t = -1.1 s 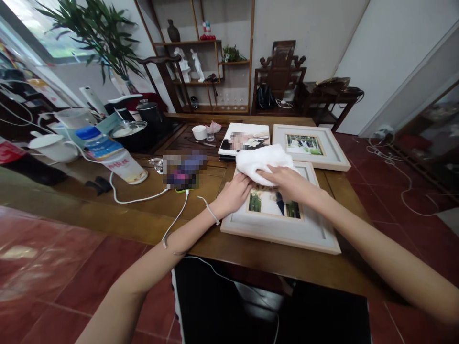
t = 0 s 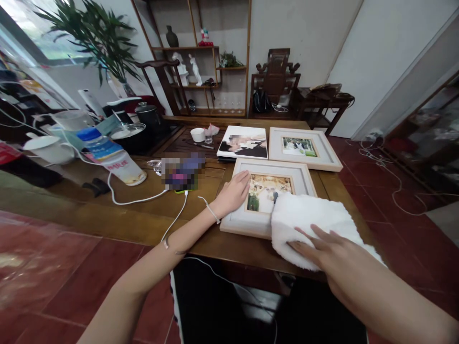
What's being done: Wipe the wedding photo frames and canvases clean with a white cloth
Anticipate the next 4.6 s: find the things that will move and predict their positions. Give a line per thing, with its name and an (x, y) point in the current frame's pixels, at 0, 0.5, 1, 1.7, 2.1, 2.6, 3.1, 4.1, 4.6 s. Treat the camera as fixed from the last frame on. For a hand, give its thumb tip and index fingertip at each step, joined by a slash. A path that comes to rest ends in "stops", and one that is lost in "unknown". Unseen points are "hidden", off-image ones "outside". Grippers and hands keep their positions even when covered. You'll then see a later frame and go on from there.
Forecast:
white cloth: (316, 229) (300, 164) (298, 224) (303, 212) (293, 188) (298, 188) (297, 167) (299, 175) (295, 201)
right hand: (331, 264)/(285, 242) (301, 182)/(284, 167) (306, 258)/(266, 240) (307, 240)/(268, 228) (299, 208)/(272, 194) (319, 207)/(282, 195) (313, 179)/(285, 171) (303, 192)/(278, 181) (309, 230)/(271, 208)

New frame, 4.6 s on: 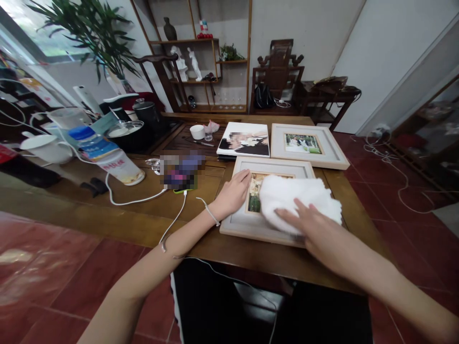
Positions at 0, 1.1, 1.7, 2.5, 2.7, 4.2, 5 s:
white cloth: (299, 203) (287, 166) (281, 214) (285, 204) (291, 172) (313, 194) (310, 182)
right hand: (314, 233)/(273, 210) (290, 182)/(267, 171) (293, 245)/(256, 230) (309, 228)/(267, 224) (314, 176)/(284, 158) (318, 207)/(290, 198) (312, 199)/(288, 190)

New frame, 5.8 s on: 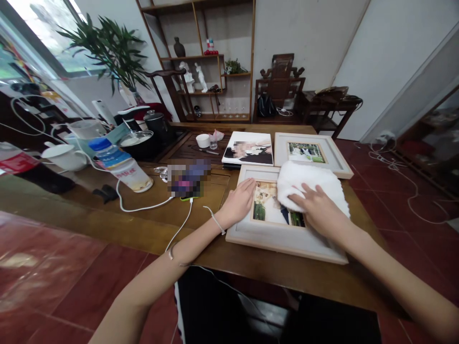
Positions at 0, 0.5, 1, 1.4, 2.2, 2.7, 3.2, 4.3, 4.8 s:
white cloth: (311, 188) (311, 185) (314, 211) (312, 197) (310, 197) (314, 232) (293, 182) (292, 221) (283, 157)
right hand: (314, 206)/(289, 196) (339, 214)/(305, 194) (322, 235)/(288, 226) (328, 219)/(292, 204) (326, 219)/(289, 205) (307, 249)/(281, 244) (286, 195)/(269, 187) (285, 247)/(269, 243) (291, 177)/(265, 168)

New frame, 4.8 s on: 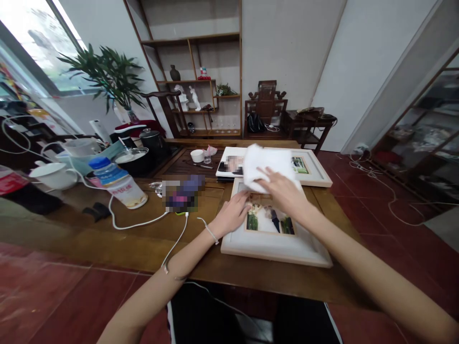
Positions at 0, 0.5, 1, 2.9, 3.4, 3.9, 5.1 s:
white cloth: (271, 170) (305, 187) (315, 234) hidden (325, 263) (325, 263) hidden
light wooden frame with golden wedding photo: (271, 215) (271, 215) (269, 215) (237, 190) (300, 152) (295, 160) (297, 162)
left hand: (250, 206)/(253, 193) (249, 206)/(251, 194) (248, 204)/(250, 192) (200, 200)/(202, 198) (272, 152)/(270, 157) (271, 161)/(266, 158) unknown
right hand: (278, 188)/(255, 181) (324, 197)/(301, 187) (345, 269)/(308, 252) unknown

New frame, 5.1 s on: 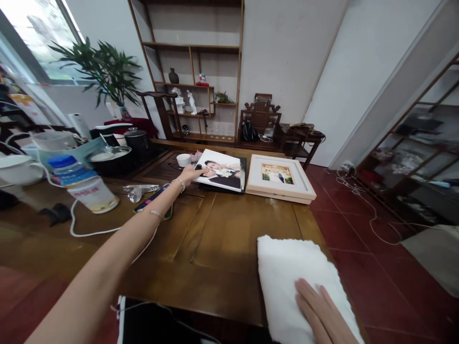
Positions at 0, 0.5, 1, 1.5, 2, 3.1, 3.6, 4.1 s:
white cloth: hidden (307, 285) (327, 257) (298, 255) (292, 285) (283, 203) (279, 234) (280, 218)
white canvas portrait of wedding couple: hidden (184, 218) (228, 287) (235, 258) (238, 241) (245, 244) stops

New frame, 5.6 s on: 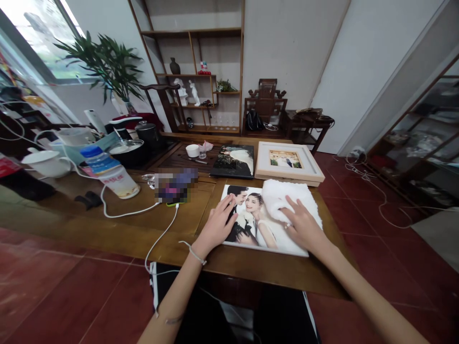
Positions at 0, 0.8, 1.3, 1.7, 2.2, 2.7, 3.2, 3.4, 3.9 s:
white cloth: (290, 204) (288, 204) (282, 218) (280, 216) (285, 203) (272, 242) (280, 204) (273, 238) (271, 200)
right hand: (291, 221)/(278, 211) (287, 221)/(273, 211) (288, 244)/(269, 233) (274, 236)/(261, 224) (280, 218)/(268, 208) (277, 276)/(252, 263) (267, 220)/(260, 214) (261, 263)/(250, 253) (266, 218)/(253, 211)

